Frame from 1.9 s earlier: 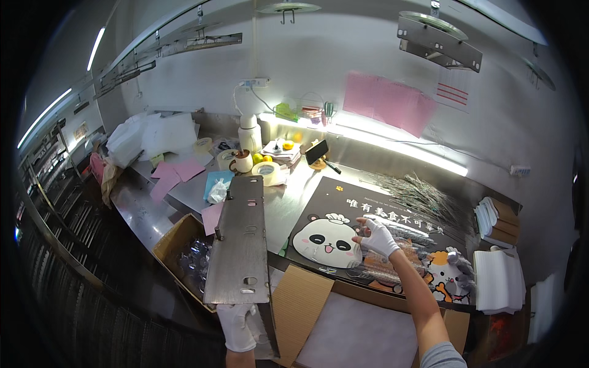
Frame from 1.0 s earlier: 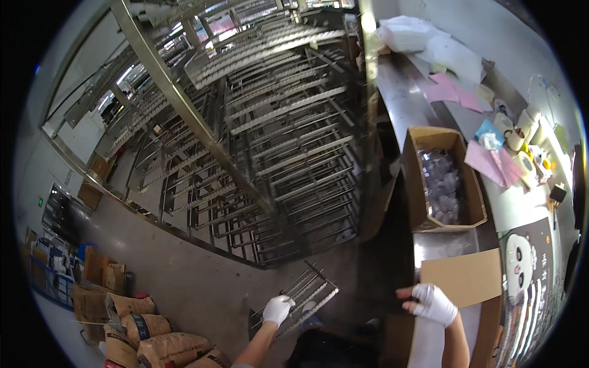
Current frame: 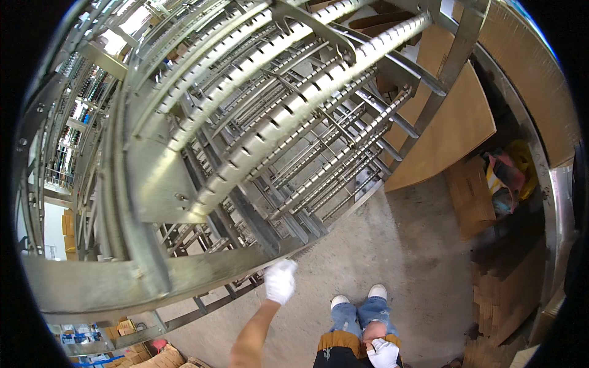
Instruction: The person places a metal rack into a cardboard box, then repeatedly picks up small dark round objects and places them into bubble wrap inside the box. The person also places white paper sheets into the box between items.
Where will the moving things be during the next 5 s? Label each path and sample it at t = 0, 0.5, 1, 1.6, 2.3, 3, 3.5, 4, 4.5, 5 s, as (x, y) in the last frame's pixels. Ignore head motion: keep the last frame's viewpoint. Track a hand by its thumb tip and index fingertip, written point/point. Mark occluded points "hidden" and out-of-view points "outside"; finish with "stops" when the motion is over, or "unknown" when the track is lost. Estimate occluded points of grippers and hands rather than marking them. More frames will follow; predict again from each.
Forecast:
metal rack filled with lenses: hidden (301, 280) outside hidden hidden hidden hidden hidden hidden hidden
left hand: (292, 274)/(294, 265) (301, 289)/(298, 287) outside unknown

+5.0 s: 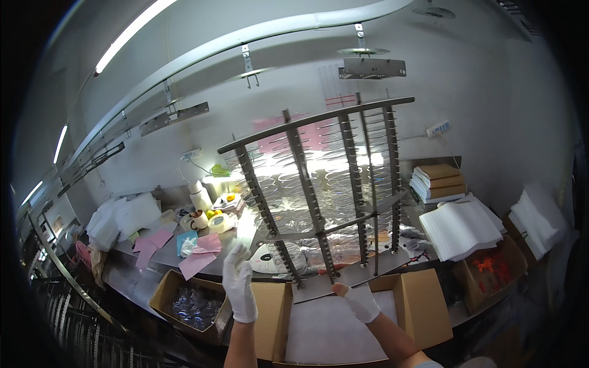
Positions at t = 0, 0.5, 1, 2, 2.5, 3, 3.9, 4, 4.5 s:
metal rack filled with lenses: (327, 198) (321, 193) (275, 203) (244, 247) (212, 231) (165, 250) (234, 230) (235, 229) (237, 249)
left hand: (248, 262)/(241, 245) (270, 277)/(260, 253) (314, 252)/(346, 244) (249, 257)/(252, 223) (207, 230)/(182, 228) (153, 256)/(135, 248) (229, 232)/(208, 217) (233, 231)/(215, 213) (291, 283)/(294, 274)
right hand: (329, 287)/(330, 270) (338, 292)/(333, 270) (314, 294)/(318, 270) (322, 252)/(318, 252) (304, 276)/(305, 273) (228, 277)/(227, 271) (312, 269)/(323, 258) (308, 272)/(317, 259) (382, 265)/(384, 265)

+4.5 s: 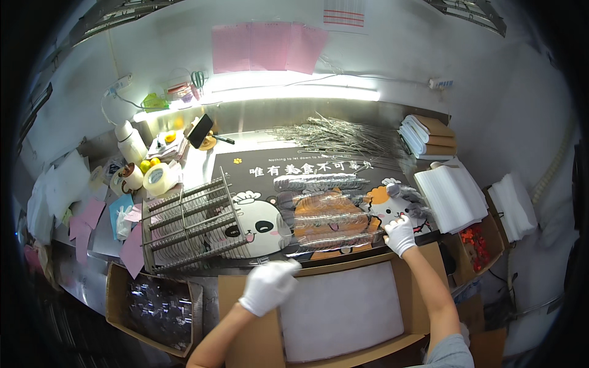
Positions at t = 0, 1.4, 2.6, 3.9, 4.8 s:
stack of dark round lenses: (336, 242) (287, 311) (307, 334) (332, 309) (319, 332)
left hand: (285, 277)/(288, 265) (284, 308)/(277, 289) (303, 324)/(306, 315) (327, 313)/(335, 294) (320, 329)/(321, 309)
right hand: (382, 234)/(384, 233) (301, 290)/(306, 286) (320, 292)/(321, 276) (337, 304)/(326, 292) (326, 333)/(328, 311)

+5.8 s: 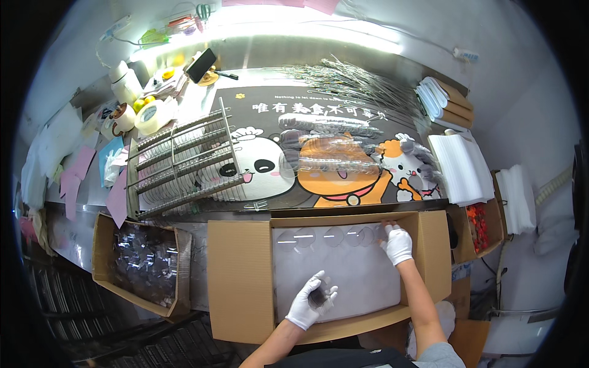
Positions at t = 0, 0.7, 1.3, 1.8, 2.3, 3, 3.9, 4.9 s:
stack of dark round lenses: (318, 295) (298, 243) (318, 295) (303, 305) (297, 288) (306, 301) (274, 287) (350, 291)
left hand: (318, 281)/(322, 273) (310, 246)/(305, 238) (314, 292)/(316, 276) (300, 291)/(301, 286) (289, 278)/(293, 277) (303, 288)/(312, 283) (267, 271)/(277, 264) (348, 289)/(350, 282)
right hand: (374, 242)/(381, 223) (384, 242)/(386, 243) (316, 303)/(318, 280) (316, 273)/(319, 255) (368, 270)/(374, 262) (379, 265)/(383, 261) (318, 297)/(320, 278) (356, 295)/(360, 280)

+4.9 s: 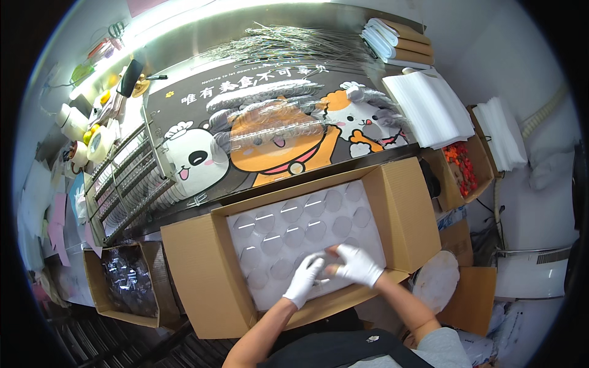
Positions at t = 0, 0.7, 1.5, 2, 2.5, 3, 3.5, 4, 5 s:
stack of dark round lenses: (324, 265) (284, 295) (371, 250) (369, 239) (376, 260) (376, 260) hidden hidden hidden
white foam sheet: (427, 107) (427, 107) (427, 107) (427, 107) (427, 107) (426, 108) (415, 169) (314, 242) (308, 247)
left hand: (320, 264)/(322, 255) (240, 268)/(246, 252) (326, 283)/(324, 281) (356, 274)/(358, 264) (360, 275)/(356, 271) (329, 223)/(328, 215) (357, 219)/(353, 204) (269, 273)/(249, 260) (275, 150)/(257, 128)
right hand: (330, 269)/(333, 251) (291, 302)/(288, 283) (371, 255)/(369, 241) (366, 248)/(365, 235) (418, 131)/(418, 129) (427, 117)/(427, 118) (379, 217)/(381, 214) (340, 230)/(335, 214) (288, 133)/(291, 114)

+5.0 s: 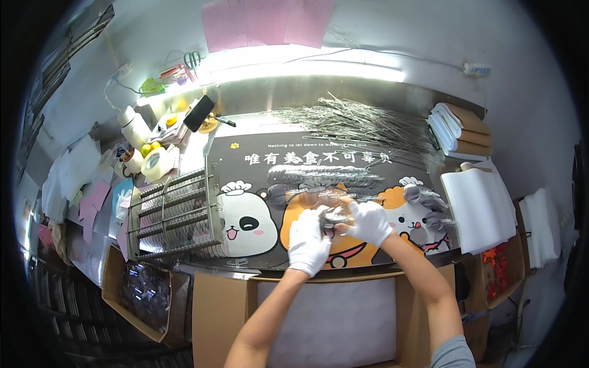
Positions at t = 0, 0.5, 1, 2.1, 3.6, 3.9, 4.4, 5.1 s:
stack of dark round lenses: (333, 217) (331, 241) (272, 315) (300, 340) outside outside (333, 354) (385, 354)
left hand: (323, 236)/(312, 211) (314, 255)/(301, 237) (278, 312)/(283, 288) (300, 337)/(308, 322) outside (300, 357)/(316, 351) (300, 358)/(307, 348) outside/(311, 367)
right hand: (339, 224)/(347, 205) (341, 223)/(342, 234) (296, 321)/(301, 309) (362, 305)/(366, 284) (298, 349)/(302, 331) (375, 346)/(378, 329) (321, 360)/(335, 345) (382, 361)/(389, 349)

